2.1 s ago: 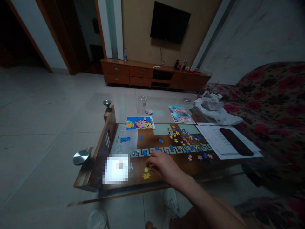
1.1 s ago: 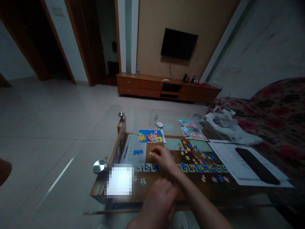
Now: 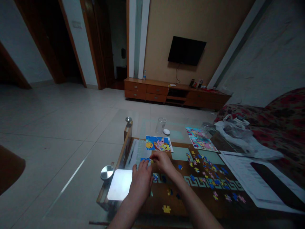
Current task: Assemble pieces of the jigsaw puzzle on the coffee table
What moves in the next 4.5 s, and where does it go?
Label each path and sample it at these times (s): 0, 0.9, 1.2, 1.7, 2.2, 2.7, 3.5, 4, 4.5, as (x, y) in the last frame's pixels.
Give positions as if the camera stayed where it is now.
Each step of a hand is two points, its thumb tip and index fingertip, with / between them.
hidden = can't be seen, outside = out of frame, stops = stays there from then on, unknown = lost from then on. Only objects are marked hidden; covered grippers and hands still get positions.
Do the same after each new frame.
left hand: (149, 175)/(152, 169) (149, 177)/(152, 168) (149, 176)/(152, 169) (149, 176)/(152, 168) (149, 177)/(152, 168) (148, 177)/(152, 168) (145, 171)/(149, 166) (141, 168)/(144, 163) (132, 162)/(136, 157)
right hand: (155, 159)/(149, 159) (156, 164)/(153, 161) (159, 161)/(152, 161) (155, 164)/(152, 163) (155, 163)/(154, 161) (156, 162)/(151, 157) (162, 160)/(157, 159) (159, 170)/(154, 170) (159, 175)/(152, 172)

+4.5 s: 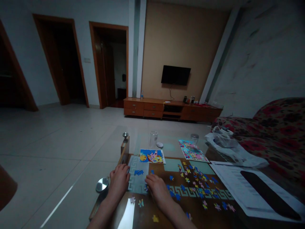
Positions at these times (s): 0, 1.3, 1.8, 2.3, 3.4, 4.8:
left hand: (126, 173)/(130, 169) (141, 192)/(145, 188) (137, 194)/(145, 191) (137, 196)/(146, 193) (133, 187)/(138, 183) (136, 190)/(140, 187)
right hand: (149, 184)/(143, 182) outside/(174, 228) (194, 215)/(189, 211) (222, 212)/(219, 206) (213, 199)/(213, 203) (195, 195)/(193, 195)

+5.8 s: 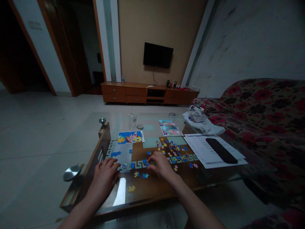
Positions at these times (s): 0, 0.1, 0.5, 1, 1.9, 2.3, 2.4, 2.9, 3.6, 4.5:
blue puzzle piece: (148, 165) (148, 165) (148, 165) (148, 163) (144, 162) (124, 151) (123, 152) (122, 151) (119, 153) (119, 154)
left hand: (114, 169)/(120, 166) (114, 169)/(120, 166) (114, 170)/(120, 166) (113, 169)/(119, 166) (113, 168)/(119, 164) (114, 165)/(118, 159) (117, 165)/(119, 159) (122, 166)/(123, 159) (114, 164)/(118, 160) (110, 162)/(114, 158)
right hand: (148, 166)/(149, 163) (148, 168)/(149, 164) (149, 168)/(149, 165) (151, 164)/(149, 165) (146, 161)/(144, 162) (127, 151)/(125, 151) (126, 151)/(124, 151) (125, 149)/(123, 150) (123, 152)/(121, 152) (124, 152)/(121, 153)

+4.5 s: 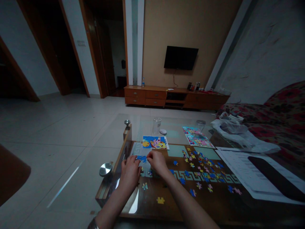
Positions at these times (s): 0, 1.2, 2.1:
right hand: (149, 159)/(147, 159) (149, 166)/(147, 163) (173, 159)/(171, 161)

